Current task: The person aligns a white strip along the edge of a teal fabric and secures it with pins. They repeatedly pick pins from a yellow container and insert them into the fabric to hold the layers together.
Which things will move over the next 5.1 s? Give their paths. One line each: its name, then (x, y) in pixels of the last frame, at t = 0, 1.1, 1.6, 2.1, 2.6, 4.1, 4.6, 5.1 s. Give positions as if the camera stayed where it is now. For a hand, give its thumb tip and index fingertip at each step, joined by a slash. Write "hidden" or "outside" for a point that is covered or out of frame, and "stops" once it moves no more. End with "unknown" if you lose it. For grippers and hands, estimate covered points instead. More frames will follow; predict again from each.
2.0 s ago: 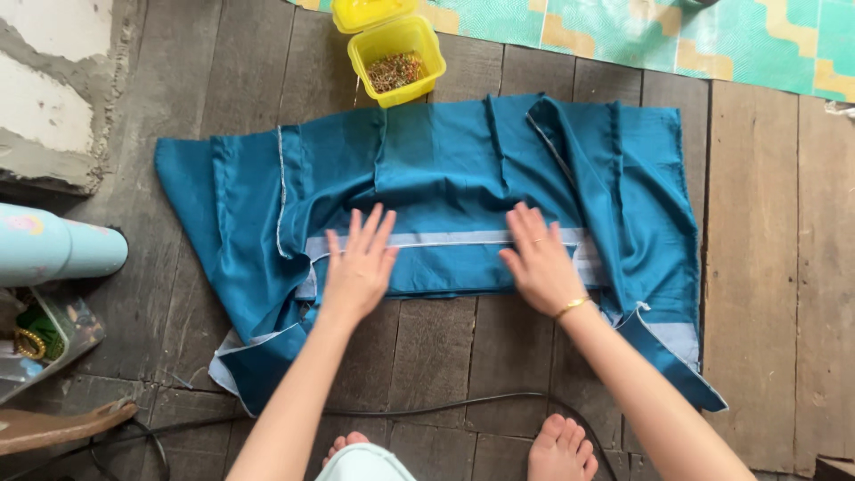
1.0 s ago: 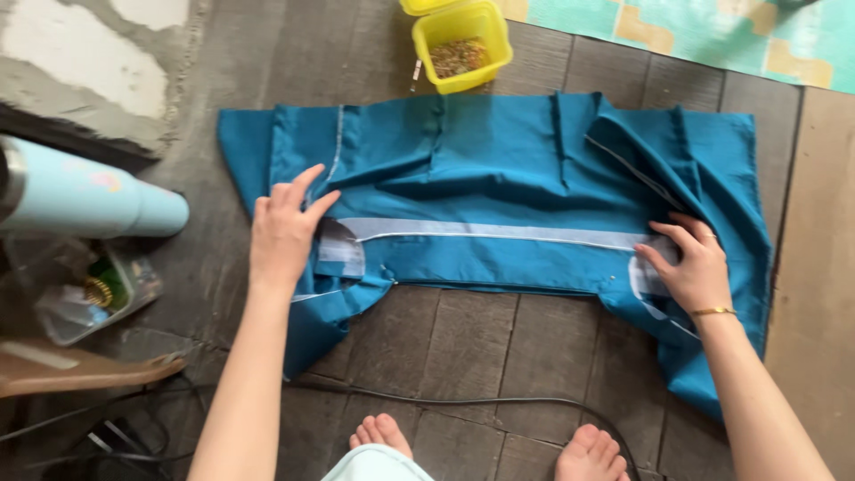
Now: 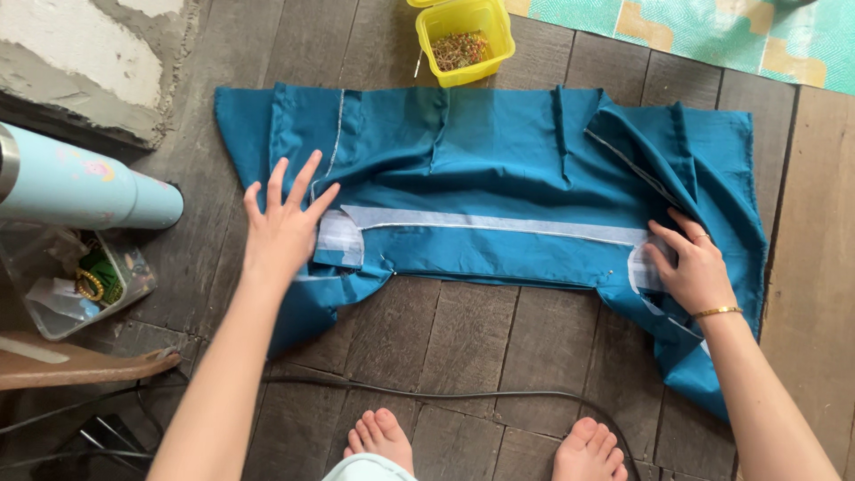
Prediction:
teal fabric garment with white strip: (489, 198) (494, 201) (490, 205) (492, 209) (492, 208) (487, 217) stops
left hand: (301, 218)/(330, 190) (401, 244)/(362, 200) (399, 253)/(351, 210) (392, 261)/(352, 219) (378, 239)/(348, 209) (372, 245)/(336, 217) (531, 329)/(549, 282) (528, 329)/(547, 288)
right hand: (648, 247)/(651, 223) (649, 268)/(648, 227) (647, 272)/(645, 231) (648, 274)/(643, 233) (648, 273)/(643, 233) (691, 270)/(672, 236) (677, 282)/(642, 246) (680, 281)/(661, 240)

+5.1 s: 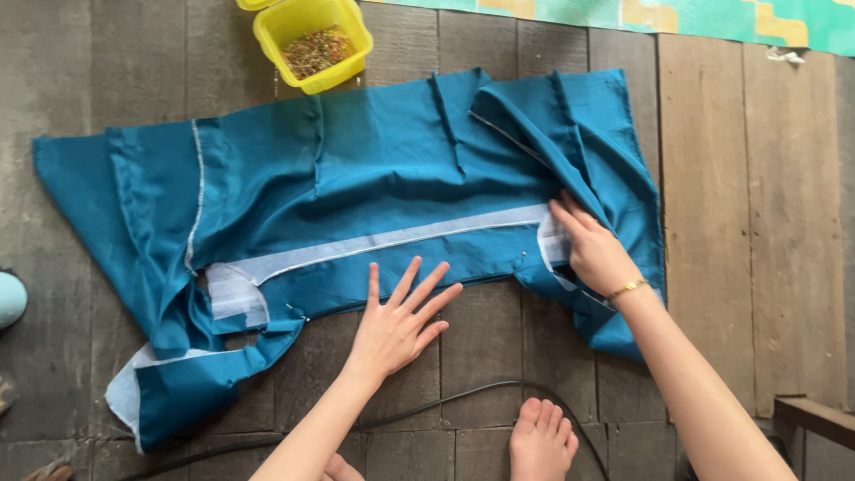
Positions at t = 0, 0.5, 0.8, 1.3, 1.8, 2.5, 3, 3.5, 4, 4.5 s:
sewing pin: hidden hidden hidden hidden hidden hidden hidden hidden (509, 176) (587, 190)
left hand: (447, 321)/(455, 277) (343, 287)/(317, 244) (343, 287)/(317, 244) (409, 283)/(419, 245) (422, 287)/(434, 251) (320, 109)/(326, 103) (307, 32)/(305, 38) (326, 7)/(315, 5) (511, 176)/(503, 167) (527, 252)/(532, 235)
right hand: (578, 236)/(554, 200) (489, 263)/(496, 220) (489, 262)/(495, 219) (455, 254)/(458, 208) (439, 265)/(441, 216) (519, 218)/(522, 183) (523, 223)/(516, 197) (498, 274)/(483, 247) (522, 230)/(494, 216) (599, 186)/(595, 175)

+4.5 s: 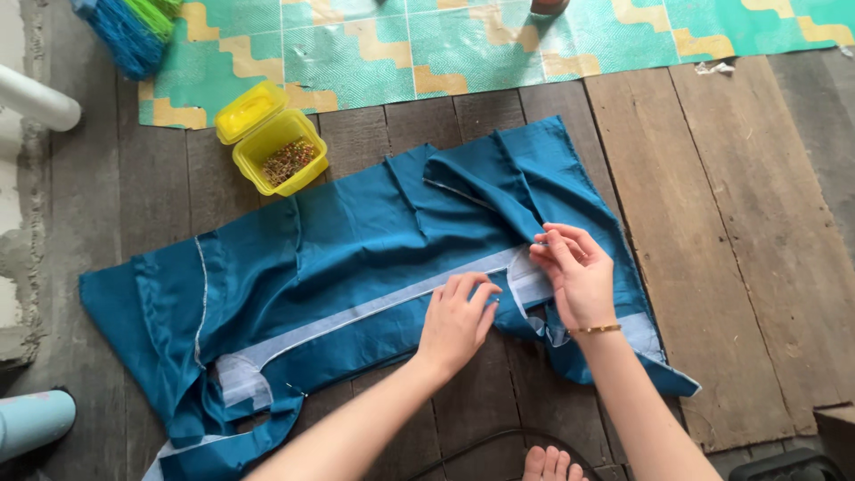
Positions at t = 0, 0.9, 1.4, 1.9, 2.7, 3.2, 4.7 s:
sewing pin: (541, 242) hidden hidden hidden hidden (523, 277) (515, 257)
left hand: (496, 307)/(497, 291) (483, 307)/(477, 273) (448, 315)/(437, 276) (451, 316)/(442, 278) (477, 319)/(485, 291) (499, 300)/(498, 267) (500, 303)/(502, 267)
right hand: (550, 237)/(546, 226) (507, 265)/(508, 261) (495, 269)/(494, 267) (502, 267)/(501, 266) (502, 267)/(501, 264) (523, 279)/(523, 273) (519, 253)/(522, 245)

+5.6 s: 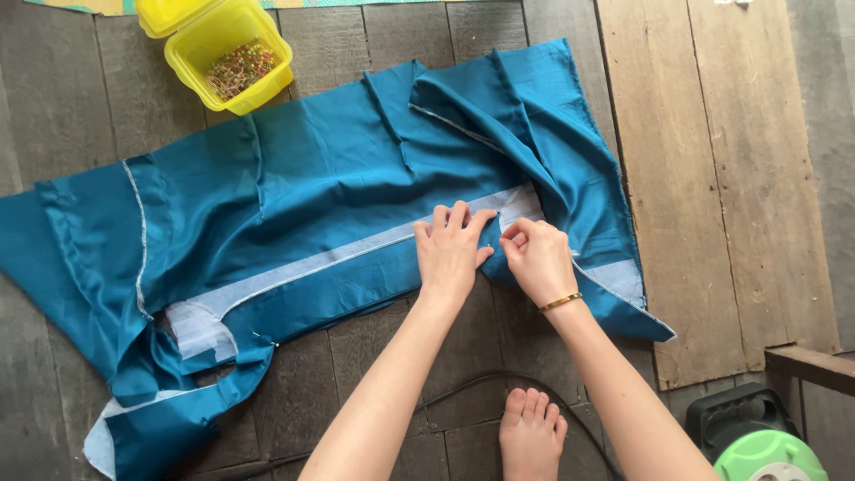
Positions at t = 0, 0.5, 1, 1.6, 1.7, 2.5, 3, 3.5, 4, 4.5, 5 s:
sewing pin: (505, 238) (505, 241) (522, 171) (507, 173) (507, 173) (504, 175) (504, 177) (505, 177) (504, 174) (508, 179) hidden
left hand: (489, 252)/(491, 213) (490, 253)/(496, 210) (483, 247)/(500, 190) (482, 241)/(504, 188) (482, 242)/(504, 188) (483, 243)/(501, 187) (482, 245)/(501, 185) (482, 244)/(500, 187) (478, 249)/(500, 189) (481, 244)/(502, 188) (482, 244)/(496, 194)
right hand: (504, 239)/(508, 236) (504, 239)/(507, 242) (539, 175)/(532, 169) (516, 163)/(511, 168) (515, 163)/(510, 168) (519, 168)/(510, 168) (520, 164)/(513, 166) (516, 167)/(510, 170) (513, 162)/(508, 162) (516, 171)/(512, 171) (521, 175)/(507, 173)

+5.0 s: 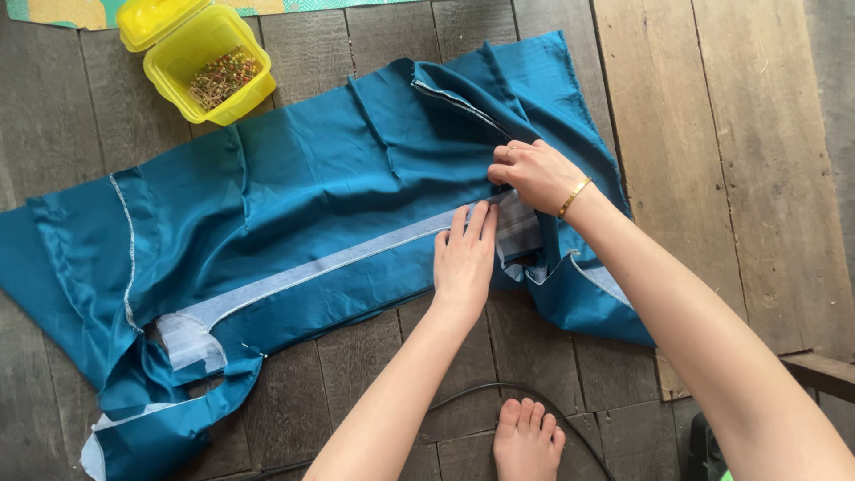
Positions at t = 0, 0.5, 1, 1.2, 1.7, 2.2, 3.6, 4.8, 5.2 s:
teal fabric garment with white strip: (334, 228) (332, 228) (332, 228) (332, 228) (333, 230) (333, 229) (321, 213) stops
left hand: (476, 255)/(490, 204) (478, 257)/(490, 208) (484, 252)/(493, 206) (486, 253)/(492, 208) (486, 250)/(491, 206) (480, 253)/(495, 201) (480, 246)/(491, 193) (214, 51)/(215, 46) (204, 39)/(204, 33)
right hand: (515, 183)/(500, 182) (511, 181)/(503, 182) (506, 183)/(500, 183) (501, 183)/(498, 183) (490, 187)/(493, 183) (507, 188)/(505, 182) (510, 175)/(502, 168) (501, 213)/(489, 195) (518, 208)/(508, 194)

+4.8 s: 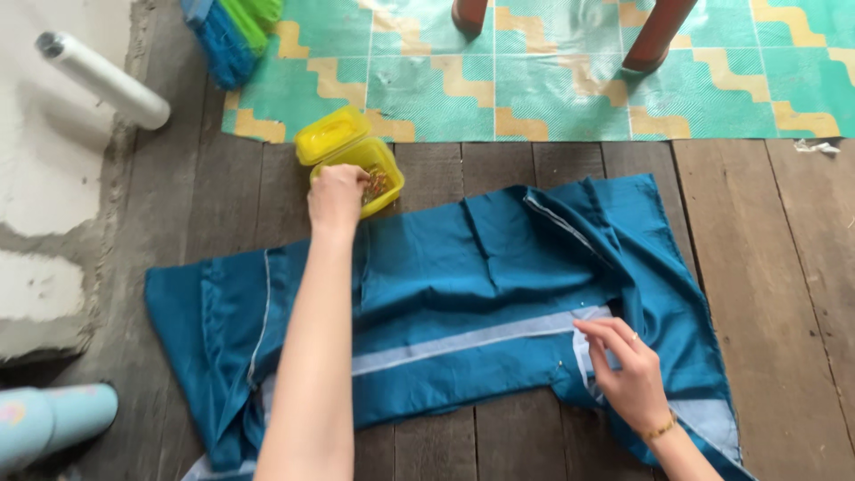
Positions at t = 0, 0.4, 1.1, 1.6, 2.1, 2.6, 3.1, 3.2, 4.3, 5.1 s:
sewing pin: hidden hidden (593, 331) (525, 329) (517, 343) (517, 347) (517, 346) (517, 347) (539, 341) (540, 328)
left hand: (360, 178)/(361, 174) (354, 169)/(355, 164) (590, 326)/(584, 295) (515, 336)/(517, 326) (503, 350)/(508, 340) (501, 355)/(510, 343) (500, 355)/(508, 342) (501, 354)/(509, 342) (527, 349)/(532, 340) (522, 340)/(526, 338)
right hand: (590, 337)/(580, 320) (607, 335)/(599, 322) (602, 320)/(586, 308) (546, 334)/(542, 321) (551, 324)/(556, 318) (552, 323)/(559, 320) (560, 336)/(561, 326) (546, 352)/(550, 338) (548, 363)/(551, 306) (546, 361)/(547, 320)

